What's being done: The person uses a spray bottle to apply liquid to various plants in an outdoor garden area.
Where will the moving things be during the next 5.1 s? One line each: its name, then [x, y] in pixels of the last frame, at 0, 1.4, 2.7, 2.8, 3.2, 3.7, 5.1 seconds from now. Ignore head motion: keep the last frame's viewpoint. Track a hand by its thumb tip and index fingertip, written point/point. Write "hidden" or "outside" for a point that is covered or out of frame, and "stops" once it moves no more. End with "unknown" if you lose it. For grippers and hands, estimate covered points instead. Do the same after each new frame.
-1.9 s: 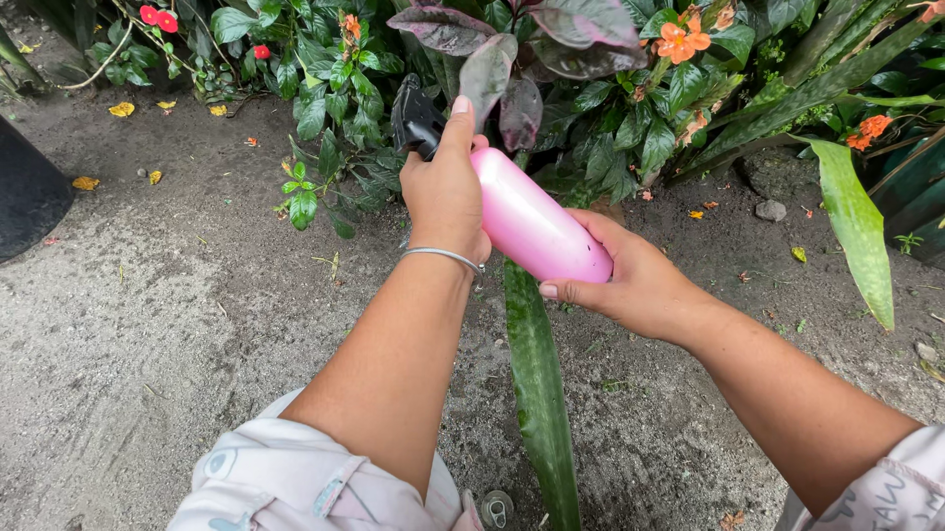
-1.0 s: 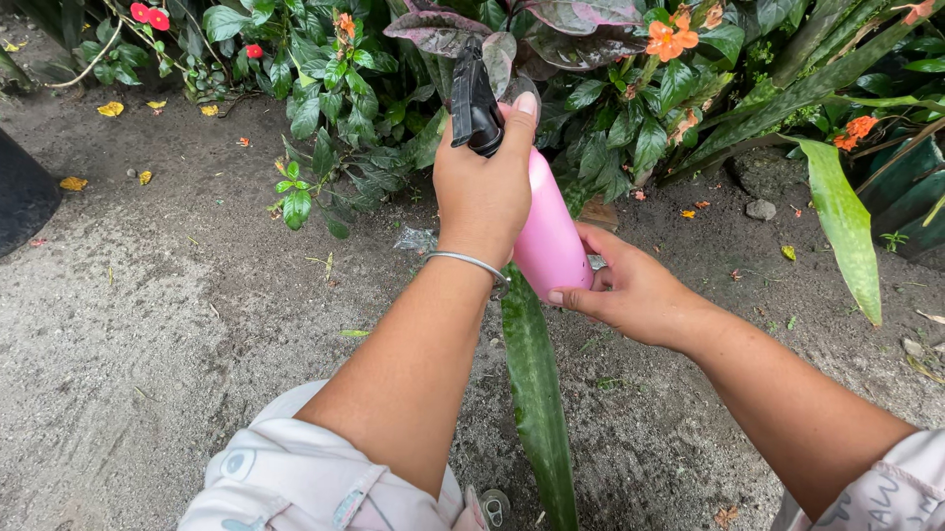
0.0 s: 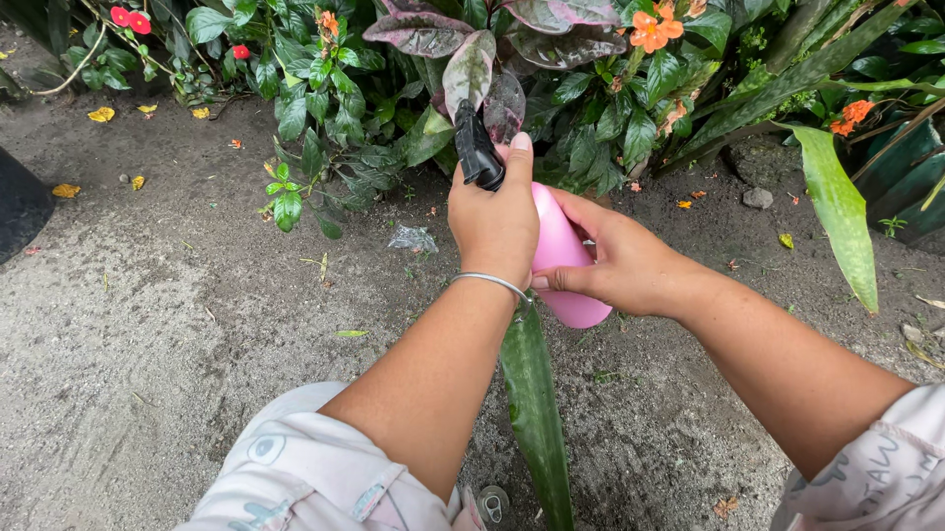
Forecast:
pink spray bottle with black trigger: [543, 221] [520, 197] [562, 224] [568, 228] [573, 235] [576, 218] [655, 136]
left hand: [524, 140]/[514, 159] [478, 103]/[474, 119] [587, 137]/[555, 129] [591, 150]/[564, 133] [498, 125]/[511, 143] [457, 147]/[478, 174] [505, 152]/[532, 166]
right hand: [538, 287]/[530, 191] [520, 259]/[499, 156] [545, 200]/[545, 168] [551, 189]/[546, 180] [540, 183]/[545, 177] [536, 174]/[538, 154] [646, 63]/[659, 74]

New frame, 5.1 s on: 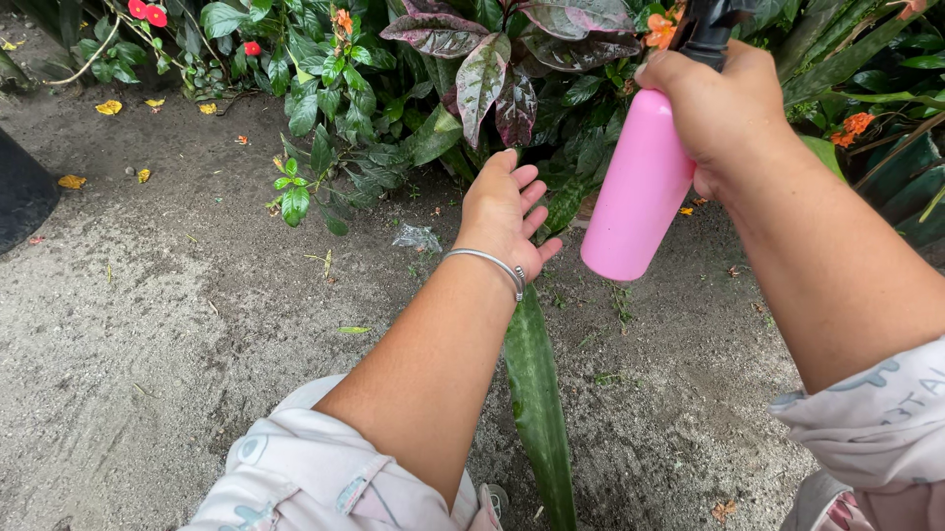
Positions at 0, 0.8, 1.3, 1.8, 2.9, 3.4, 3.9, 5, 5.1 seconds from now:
pink spray bottle with black trigger: [660, 140] [695, 110] [640, 162] [611, 219] [718, 268] [721, 277] [709, 270] stops
left hand: [511, 153]/[537, 168] [528, 156]/[546, 169] [529, 157]/[548, 169] [528, 163]/[544, 175] [604, 214]/[601, 222] [612, 223]/[600, 228] [619, 222]/[606, 228] stops
right hand: [653, 68]/[665, 80] [701, 21]/[716, 14] [607, 100]/[601, 80] [583, 174]/[579, 150] [691, 212]/[699, 213] [708, 220]/[700, 210] [694, 221]/[687, 198] [707, 189]/[696, 205] [702, 196]/[690, 208]

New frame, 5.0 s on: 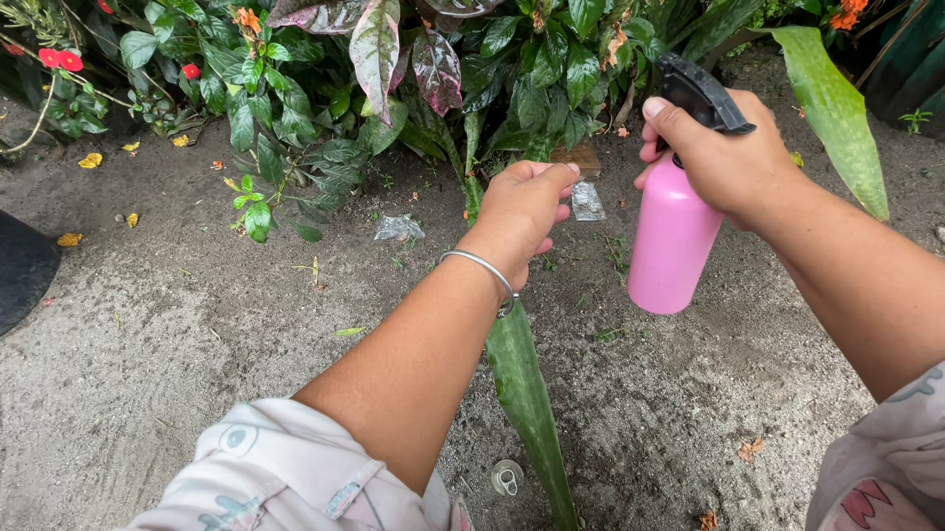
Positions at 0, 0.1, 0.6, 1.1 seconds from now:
pink spray bottle with black trigger: [681, 199] [678, 204] [658, 231] [646, 244]
right hand: [651, 110]/[647, 132] [648, 120]/[642, 135] [612, 160]/[616, 177] [595, 176]/[602, 189]

